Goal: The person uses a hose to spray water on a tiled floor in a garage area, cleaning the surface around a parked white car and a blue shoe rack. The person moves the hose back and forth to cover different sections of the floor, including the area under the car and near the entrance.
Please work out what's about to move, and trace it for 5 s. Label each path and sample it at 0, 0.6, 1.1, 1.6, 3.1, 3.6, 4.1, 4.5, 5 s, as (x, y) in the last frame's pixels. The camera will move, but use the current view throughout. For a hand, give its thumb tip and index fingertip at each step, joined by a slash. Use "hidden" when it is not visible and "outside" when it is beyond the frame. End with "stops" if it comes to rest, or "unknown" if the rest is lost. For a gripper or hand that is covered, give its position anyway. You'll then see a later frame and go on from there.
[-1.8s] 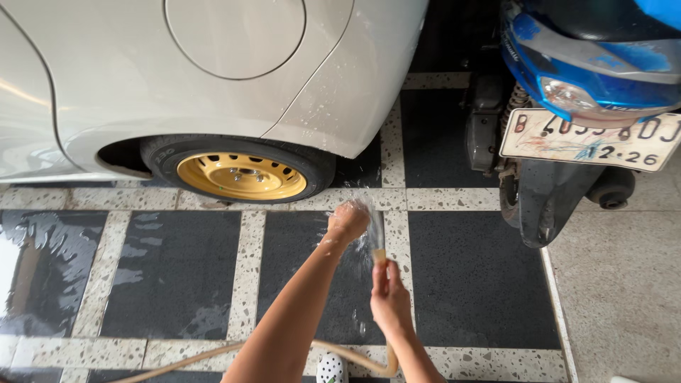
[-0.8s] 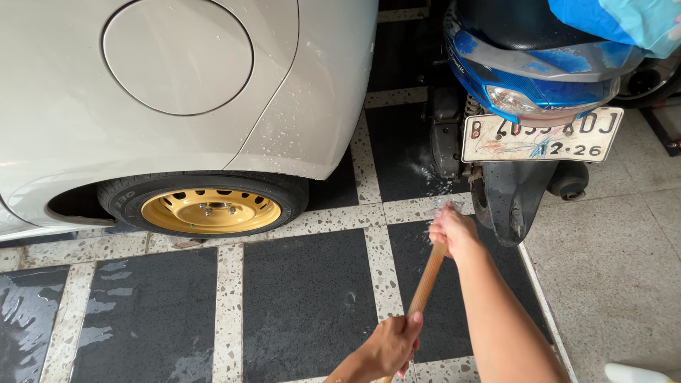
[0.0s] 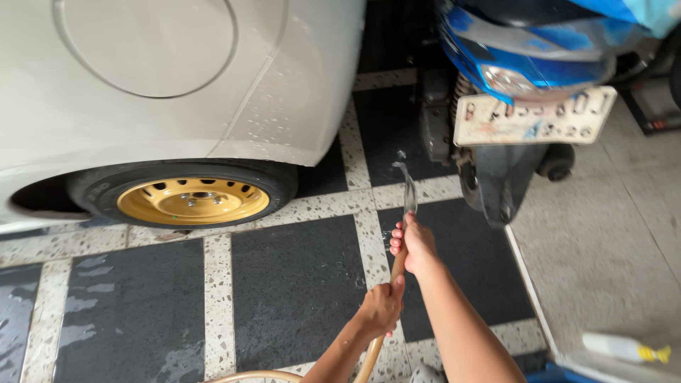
tan garden hose: (397, 268) (431, 309) (412, 320) outside outside outside outside outside outside
left hand: (401, 275)/(398, 307) (423, 319)/(426, 343) (400, 320)/(405, 336) (258, 361)/(255, 365) outside outside outside outside outside
right hand: (410, 211)/(401, 226) (454, 257)/(451, 262) (390, 237)/(389, 253) (281, 266)/(292, 278) outside outside outside outside outside

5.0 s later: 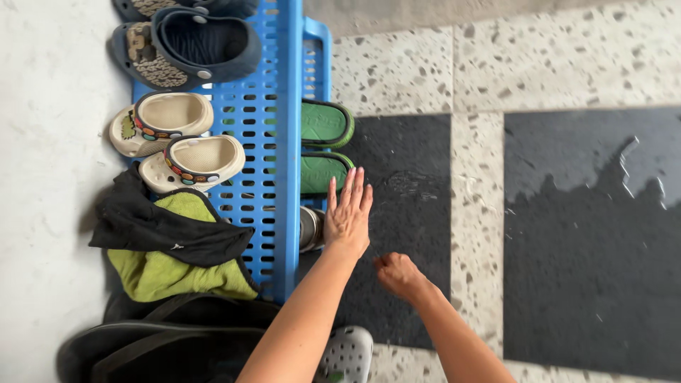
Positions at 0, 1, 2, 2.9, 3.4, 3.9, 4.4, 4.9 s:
tan garden hose: (379, 262) (466, 251) (504, 259) (528, 353) outside (498, 374) outside outside
left hand: (358, 221)/(366, 185) (355, 210)/(361, 177) (388, 208)/(391, 173) (437, 207)/(438, 177) (459, 204)/(457, 175) (443, 200)/(440, 173) (391, 190)/(385, 160) (365, 180)/(367, 161)
right hand: (378, 267)/(382, 267) (415, 151)/(422, 175) (522, 132)/(512, 161) (548, 233)/(547, 250) (526, 275)/(513, 291) (471, 257)/(468, 260) (409, 255)/(416, 270) (383, 226)/(394, 238)

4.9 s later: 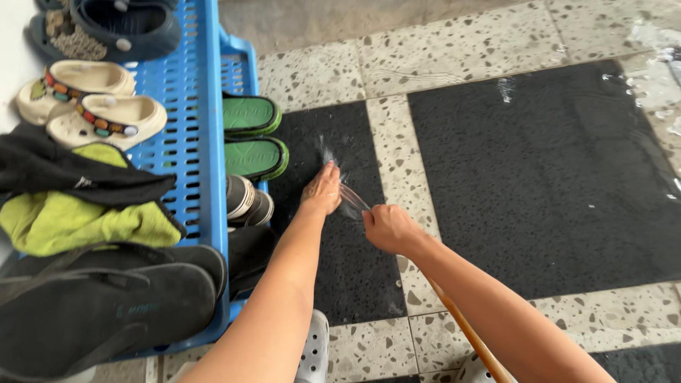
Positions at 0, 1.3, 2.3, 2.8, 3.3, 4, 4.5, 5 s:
tan garden hose: (470, 335) outside outside outside (561, 234) outside outside outside
left hand: (338, 187)/(336, 169) (428, 233)/(430, 208) (480, 244)/(476, 213) (584, 305)/(547, 302) (567, 207)/(538, 243) outside outside outside
right hand: (367, 212)/(378, 223) (626, 253)/(614, 279) outside outside (605, 101)/(588, 128) outside outside outside

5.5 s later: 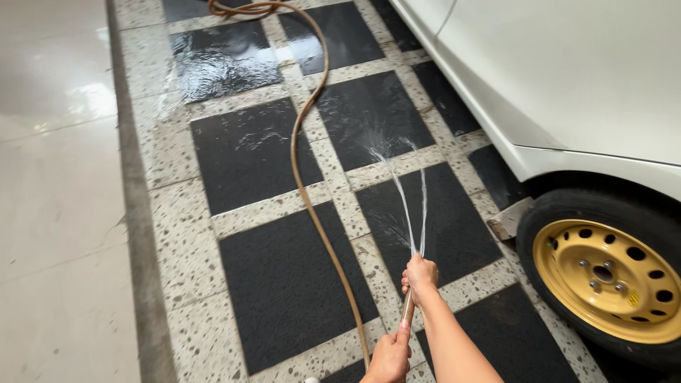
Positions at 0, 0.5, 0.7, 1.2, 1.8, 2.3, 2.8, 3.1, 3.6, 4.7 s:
tan garden hose: (409, 309) (454, 320) (475, 322) (458, 325) (451, 313) (460, 309) (458, 310) (448, 302) (426, 269) (423, 225)
left hand: (405, 319)/(406, 352) (449, 330)/(446, 363) (472, 331)/(468, 358) (424, 280)/(414, 288) (407, 237)/(401, 237) (402, 238)/(395, 238) (401, 236)/(392, 235) (400, 235)/(393, 234) (362, 208)/(356, 200) (363, 195)/(355, 184)
right hand: (415, 257)/(408, 267) (468, 269)/(461, 278) (492, 281)/(484, 288) (489, 270)/(483, 273) (471, 272)/(464, 277) (484, 263)/(478, 267) (483, 267)/(477, 271) (467, 254)/(462, 259) (439, 215)/(432, 222) (454, 185)/(449, 188)

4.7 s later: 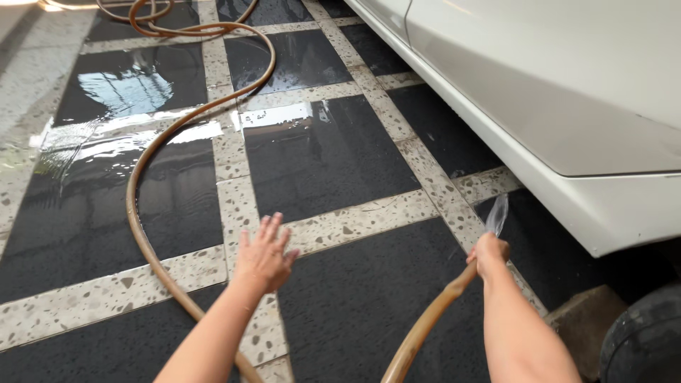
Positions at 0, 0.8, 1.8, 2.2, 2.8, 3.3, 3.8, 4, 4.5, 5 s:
tan garden hose: (431, 314) (472, 337) (348, 148) (382, 179) (429, 224) (492, 283) (499, 287) (512, 286) (457, 222) (446, 216)
left hand: (297, 249)/(287, 227) (370, 203)/(369, 189) (296, 166)/(299, 164) (338, 178)/(339, 176) (392, 175)/(386, 163) (389, 170)/(385, 156) (388, 167)/(385, 154) (388, 166)/(384, 153) (384, 171)/(379, 159) (380, 171)/(375, 160)
right hand: (486, 237)/(478, 242) (547, 266)/(538, 274) (445, 99)/(430, 113) (459, 162)/(449, 162) (487, 167)/(476, 174) (549, 201)/(543, 207) (561, 222)/(553, 223) (559, 200)/(550, 204) (458, 141)/(455, 148) (450, 136)/(447, 143)

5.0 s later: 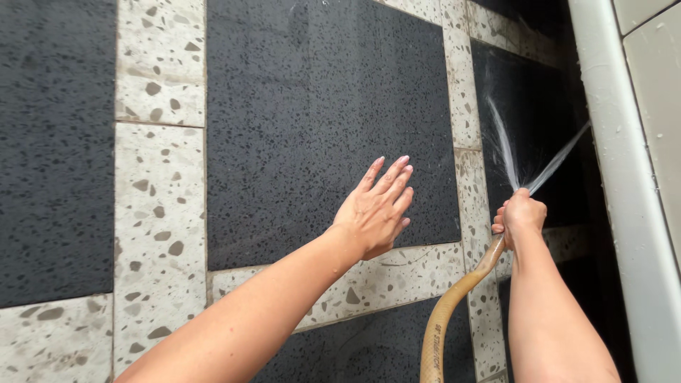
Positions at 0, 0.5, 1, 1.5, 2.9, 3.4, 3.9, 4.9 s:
tan garden hose: (445, 306) (462, 311) (487, 359) (477, 325) (478, 370) (448, 325) (447, 314) (428, 271)
left hand: (406, 221)/(404, 187) (401, 219)/(400, 185) (398, 210)/(397, 178) (394, 211)/(395, 178) (390, 213)/(388, 180) (391, 217)/(389, 183) (390, 214)/(389, 179) (384, 208)/(378, 169)
right hand: (521, 195)/(510, 205) (550, 227)/(533, 234) (620, 358)/(590, 355) (592, 267)/(570, 270) (539, 329)/(534, 333) (528, 231)/(520, 239) (548, 216)/(538, 224) (512, 183)/(498, 193)

